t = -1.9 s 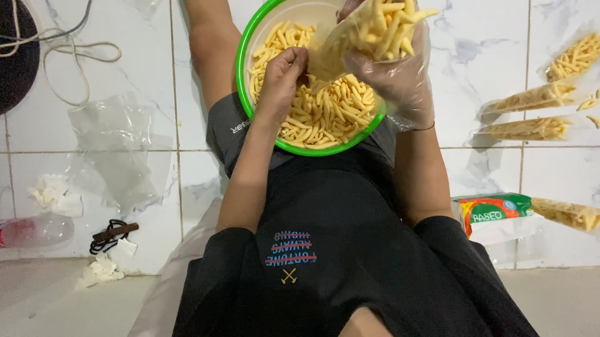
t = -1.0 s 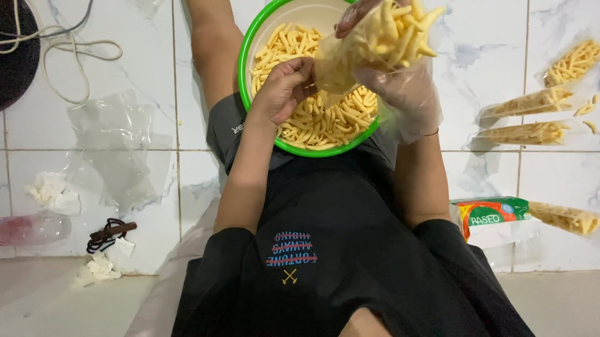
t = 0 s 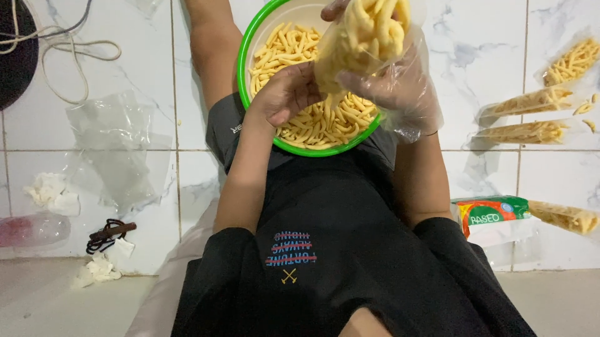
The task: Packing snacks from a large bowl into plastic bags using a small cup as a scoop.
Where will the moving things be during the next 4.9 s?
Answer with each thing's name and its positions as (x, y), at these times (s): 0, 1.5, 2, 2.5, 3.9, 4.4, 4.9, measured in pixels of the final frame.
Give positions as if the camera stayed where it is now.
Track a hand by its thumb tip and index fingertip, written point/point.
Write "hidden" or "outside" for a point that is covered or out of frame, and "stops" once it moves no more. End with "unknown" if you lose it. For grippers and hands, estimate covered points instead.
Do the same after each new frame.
clear bag full of snack sticks: (361, 45) (336, 25) (353, 26) (371, 28) hidden hidden (511, 92)
left hand: (315, 70)/(327, 68) (330, 59)/(320, 45) (328, 61)/(320, 53) (332, 61)/(308, 3) (435, 26)/(450, 1) (412, 11)/outside outside

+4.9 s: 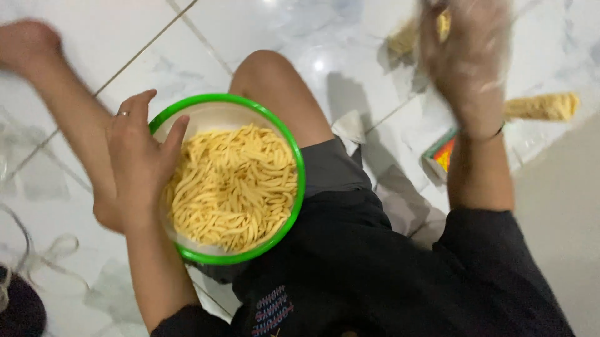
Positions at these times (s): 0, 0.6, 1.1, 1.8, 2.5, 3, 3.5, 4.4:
green-rimmed bowl of snack sticks: (221, 179) (253, 180) (216, 183) (204, 195) (218, 182) stops
clear plastic bag: hidden hidden (93, 322) (24, 289) outside (38, 216) (51, 214) (53, 223)
left hand: (182, 116)/(153, 92) (97, 218)/(82, 212) (53, 288)/outside outside (30, 258)/outside (80, 238)/(0, 179) (54, 236)/outside (149, 226)/(31, 196)
right hand: (412, 22)/(400, 22) (236, 154)/(223, 141) (177, 181)/(156, 176) (111, 230)/(99, 218) (84, 245)/(52, 249) (140, 183)/(93, 202) (114, 189)/(83, 178) (75, 248)/(38, 256)

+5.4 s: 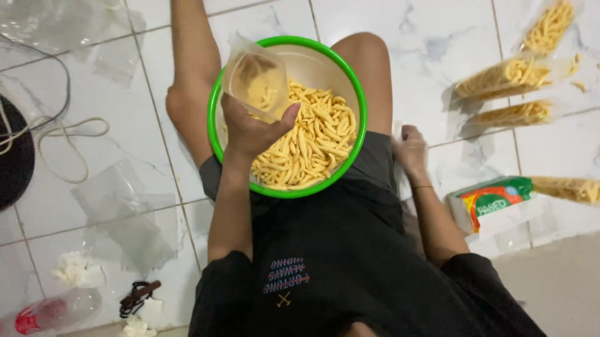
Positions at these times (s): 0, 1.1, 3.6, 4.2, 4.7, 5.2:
clear plastic bag: (255, 80) (320, 143) (283, 139) (293, 134) (281, 114) (277, 128)
crumpled white tissue: (398, 136) hidden (285, 147) (292, 124) (297, 108) (285, 138)
left hand: (295, 106)/(253, 63) (342, 134)/(336, 118) (338, 161)/(342, 148) (341, 154)/(349, 141) (346, 152)/(352, 143) (341, 152)/(345, 138)
right hand: (393, 130)/(402, 129) (365, 189)/(338, 171) (334, 165)/(322, 163) (339, 161)/(332, 155) (348, 132)/(340, 127) (336, 153)/(314, 131)

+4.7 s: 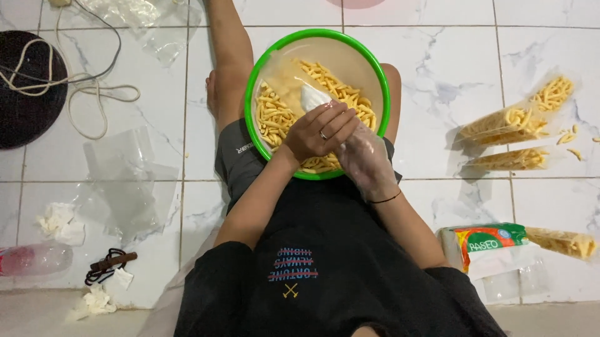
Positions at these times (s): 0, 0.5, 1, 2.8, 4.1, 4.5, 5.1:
clear plastic bag: (300, 92) (295, 98) (312, 96) (294, 104) (290, 86) (304, 71) (301, 88)
crumpled white tissue: (314, 98) (300, 110) hidden (340, 154) (433, 151) stops
left hand: (351, 126)/(358, 118) (346, 130)/(352, 118) (348, 126)/(347, 115) (352, 132)/(351, 119) (263, 78)/(301, 64) (317, 60)/(263, 29) (290, 70)/(292, 52)
right hand: (355, 129)/(348, 123) (342, 132)/(326, 110) (353, 142)/(324, 127) (335, 154)/(326, 146) (382, 119)/(384, 119) (383, 122)/(390, 113) (380, 117)/(402, 92)

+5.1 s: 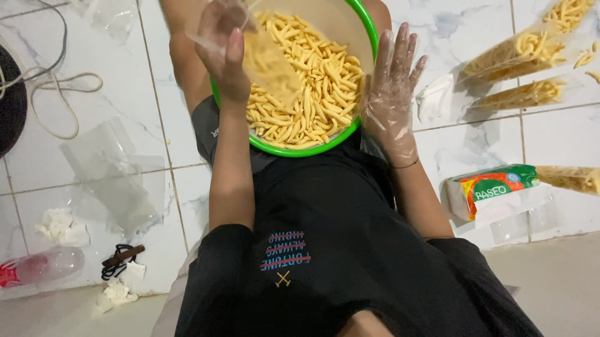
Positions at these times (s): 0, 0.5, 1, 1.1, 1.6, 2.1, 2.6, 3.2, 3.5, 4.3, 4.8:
green-rimmed bowl of snack sticks: (294, 71) (285, 72) (274, 73) stops
clear plastic bag: (258, 51) (256, 51) (282, 92) (281, 93) (283, 85) (243, 59) (251, 64) (267, 71) (264, 68) (262, 70) (274, 57)
handful of yellow snack sticks: hidden hidden hidden hidden hidden hidden hidden hidden (303, 40) (303, 17) outside
left hand: (237, 30)/(236, 5) (277, 55)/(221, 30) (308, 94)/(269, 59) (307, 93)/(268, 60) (307, 84)/(263, 51) (268, 59)/(221, 26) (269, 75)/(235, 32) (285, 81)/(262, 34) (281, 78)/(260, 32) (281, 80)/(267, 29) (303, 60)/(252, 23)
right hand: (365, 71)/(387, 35) (366, 63)/(372, 31) (301, 100)/(316, 45) (310, 89)/(317, 41) (306, 75)/(307, 59) (285, 52)/(291, 36) (276, 84)/(281, 37) (281, 51)/(289, 37) (288, 53)/(307, 39) (287, 22)/(285, 8) outside

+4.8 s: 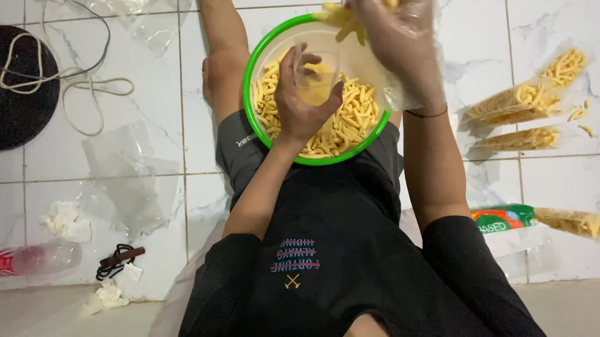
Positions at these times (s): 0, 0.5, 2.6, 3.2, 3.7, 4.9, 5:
clear plastic bag: (316, 77) (325, 78) (307, 76) (312, 74) (303, 77) stops
handful of yellow snack sticks: (349, 19) (361, 26) (308, 53) hidden hidden hidden hidden
left hand: (340, 82)/(303, 47) (350, 81)/(306, 43) (327, 78)/(284, 47) (335, 76)/(284, 44) (320, 81)/(283, 45) stops
right hand: outside outside/(352, 19) (354, 6)/(345, 6) (344, 25)/(339, 29) (321, 75)/(328, 65) (333, 60)/(325, 58) (336, 67)/(329, 68)

